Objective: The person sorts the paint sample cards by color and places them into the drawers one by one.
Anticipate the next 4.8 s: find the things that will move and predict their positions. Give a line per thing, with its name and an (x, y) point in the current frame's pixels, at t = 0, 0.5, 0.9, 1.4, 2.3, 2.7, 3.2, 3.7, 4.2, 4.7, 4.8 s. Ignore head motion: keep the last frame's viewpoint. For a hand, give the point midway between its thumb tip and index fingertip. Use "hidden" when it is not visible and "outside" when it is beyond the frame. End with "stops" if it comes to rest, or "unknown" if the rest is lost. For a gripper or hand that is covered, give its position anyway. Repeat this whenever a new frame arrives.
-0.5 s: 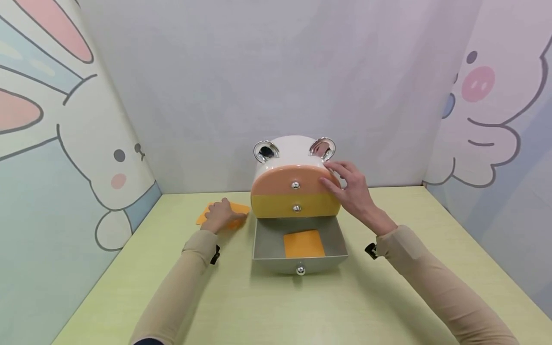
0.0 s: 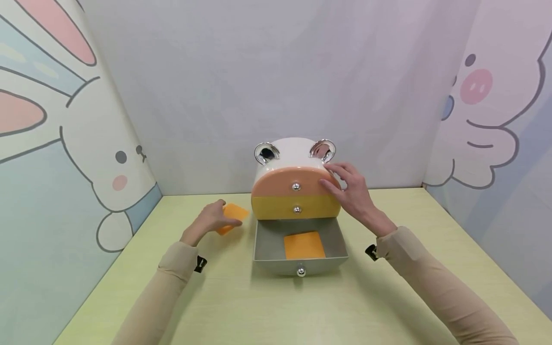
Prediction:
orange paint sample card: (232, 218) (235, 226) (241, 232) (257, 236) (281, 244) stops
orange paint sample card: (212, 214) (212, 214) (212, 214) (212, 214) (212, 214) (218, 217) (220, 214) (222, 215) (223, 218) (230, 221) (231, 221)
left hand: (231, 216) (235, 226) (242, 236) (262, 242) (277, 240) (221, 211) (218, 220) (216, 219) (219, 222) (226, 226) (227, 226)

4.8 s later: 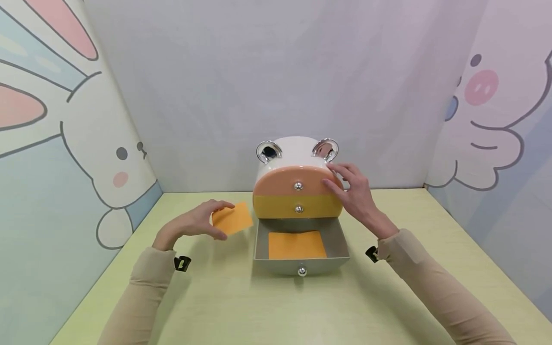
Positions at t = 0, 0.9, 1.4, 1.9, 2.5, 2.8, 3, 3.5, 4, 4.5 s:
orange paint sample card: (233, 219) (252, 227) (279, 232) (304, 237) (308, 242) stops
gray drawer with silver knob: (302, 250) (302, 250) (302, 250) (302, 250) (302, 250) (302, 250) (302, 250) (302, 250) (303, 247) (301, 238)
left hand: (228, 225) (246, 236) (271, 244) (295, 249) (305, 259) (321, 299) (323, 295) (312, 277) (313, 273) (310, 261)

